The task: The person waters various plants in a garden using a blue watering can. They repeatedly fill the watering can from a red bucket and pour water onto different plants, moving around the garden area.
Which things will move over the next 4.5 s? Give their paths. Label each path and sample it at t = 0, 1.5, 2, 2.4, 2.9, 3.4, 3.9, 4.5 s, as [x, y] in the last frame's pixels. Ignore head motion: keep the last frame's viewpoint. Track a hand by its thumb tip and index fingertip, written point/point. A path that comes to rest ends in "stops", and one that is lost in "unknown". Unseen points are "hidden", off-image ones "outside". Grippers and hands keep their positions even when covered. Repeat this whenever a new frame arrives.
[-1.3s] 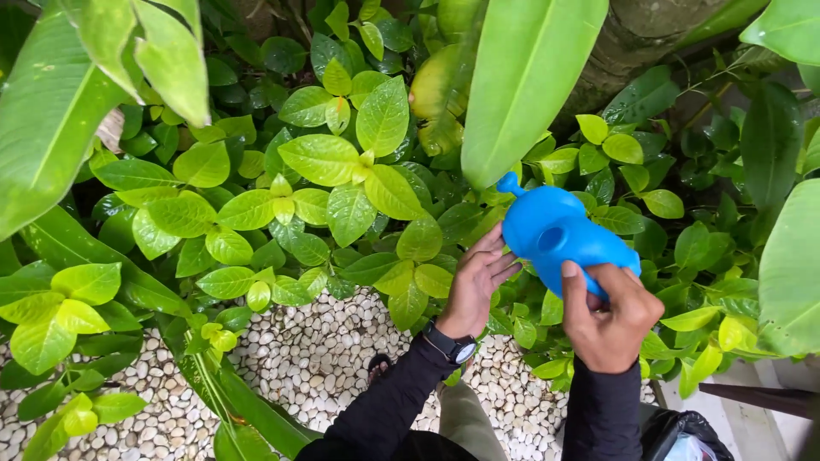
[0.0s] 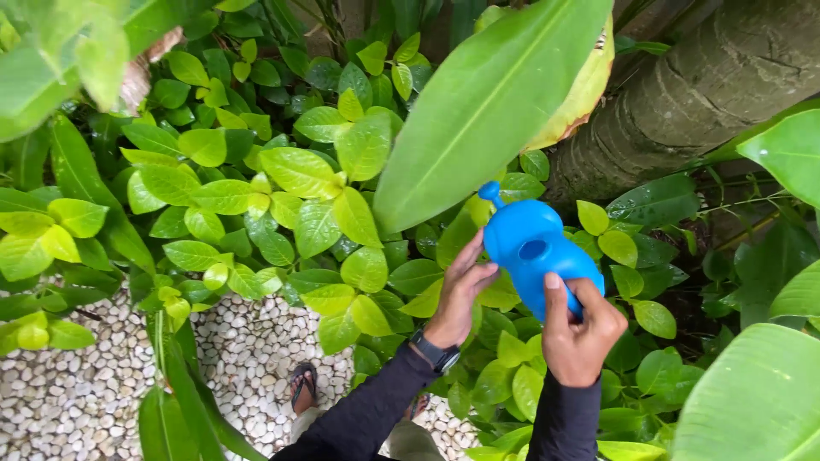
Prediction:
blue elephant-shaped watering can: [538, 254] outside [271, 419] [234, 371] [159, 248] [154, 295] [217, 349] [203, 222]
left hand: [494, 266]/[483, 230] outside/[347, 443] [232, 427]/[248, 387] [208, 381]/[215, 344] [135, 263]/[165, 242] [131, 312]/[160, 295] [181, 357]/[206, 324] [167, 218]/[192, 193]
right hand: [552, 278]/[553, 314] outside outside [216, 403]/[227, 429] [129, 259]/[144, 280] [112, 309]/[136, 320] [199, 383]/[206, 402] [214, 232]/[212, 257]

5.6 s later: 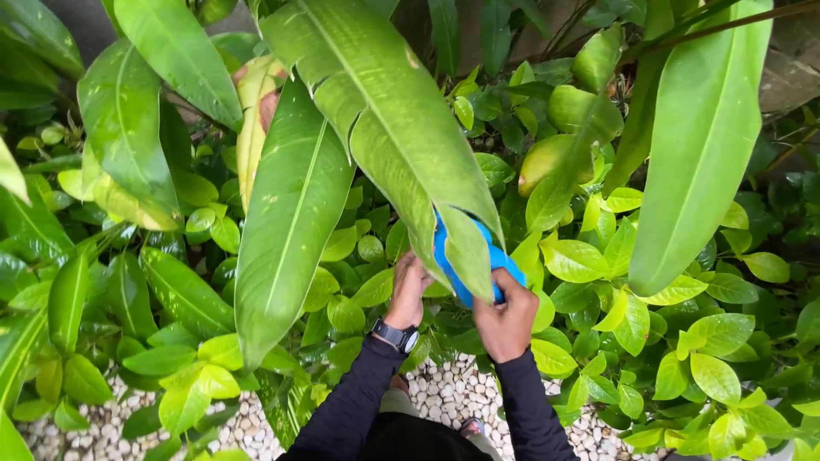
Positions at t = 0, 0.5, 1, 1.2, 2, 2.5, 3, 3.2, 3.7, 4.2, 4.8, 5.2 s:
blue elephant-shaped watering can: [471, 259] [397, 340] [444, 407] [375, 389] [257, 310] [321, 407] outside outside outside outside outside outside
left hand: [429, 248]/[434, 241] [375, 353]/[368, 330] [414, 412]/[409, 383] [354, 398]/[356, 371] [253, 322]/[265, 303] [306, 425]/[317, 395] outside outside outside outside outside outside
right hand: [476, 278]/[482, 297] [400, 424]/[409, 425] outside outside [227, 383]/[243, 389] outside outside outside outside outside outside outside

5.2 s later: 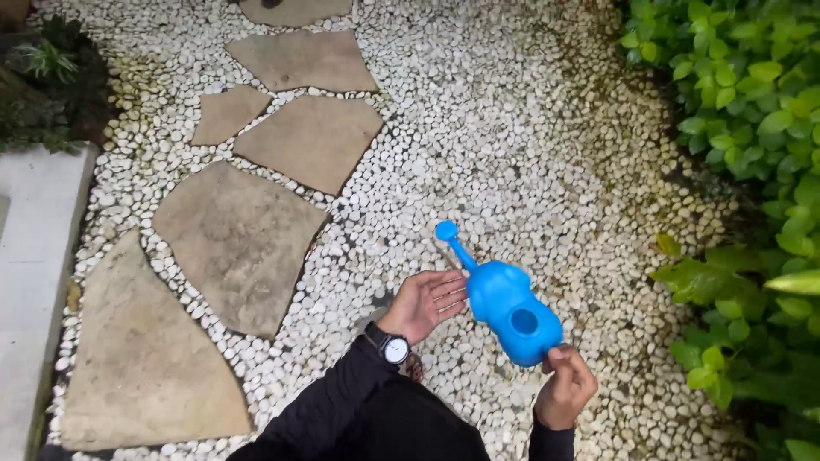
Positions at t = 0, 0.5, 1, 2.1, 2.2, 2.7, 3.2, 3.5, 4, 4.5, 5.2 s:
blue elephant-shaped watering can: [512, 310] [515, 107] outside outside outside outside outside outside outside outside outside
left hand: [443, 273]/[461, 272] [479, 87]/[481, 97] outside outside outside outside outside outside outside outside outside
right hand: [554, 350]/[547, 373] [553, 112]/[553, 132] outside/[596, 5] outside outside outside outside outside outside outside outside

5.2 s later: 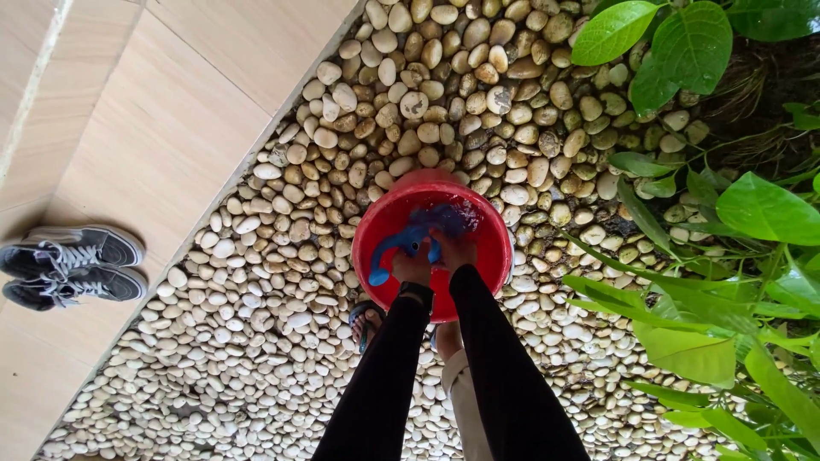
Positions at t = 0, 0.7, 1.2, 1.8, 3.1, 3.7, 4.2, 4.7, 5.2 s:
blue elephant-shaped watering can: [434, 227] [433, 227] [433, 227] [433, 228] [420, 306] outside hidden hidden hidden
left hand: [430, 240]/[417, 248] [432, 239]/[417, 247] [431, 239]/[417, 246] [433, 239]/[416, 246] [407, 308]/[391, 308] outside unknown
right hand: [426, 228]/[438, 235] [426, 229]/[439, 238] [426, 229]/[441, 237] [430, 230]/[440, 240] [398, 310]/[437, 312] outside unknown

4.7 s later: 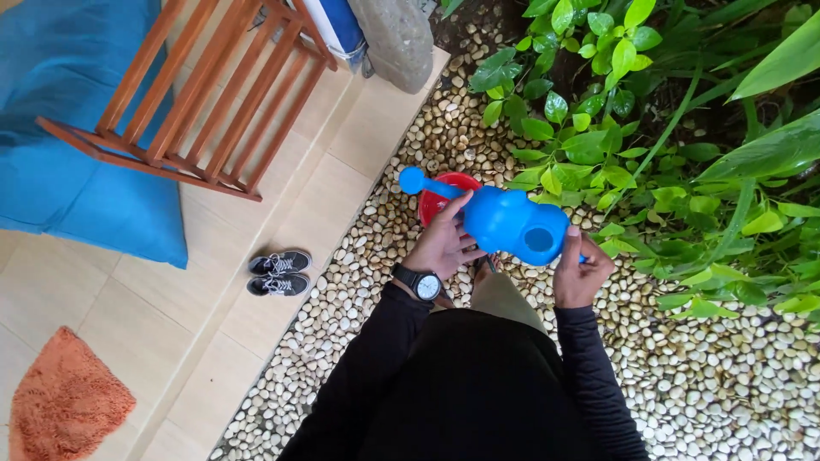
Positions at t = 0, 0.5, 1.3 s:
blue elephant-shaped watering can: [511, 224] [574, 168] [660, 33]
left hand: [474, 191]/[477, 206] [522, 126]/[536, 145] outside/[630, 6]
right hand: [571, 227]/[562, 267] [631, 198]/[607, 232] [707, 65]/[677, 113]

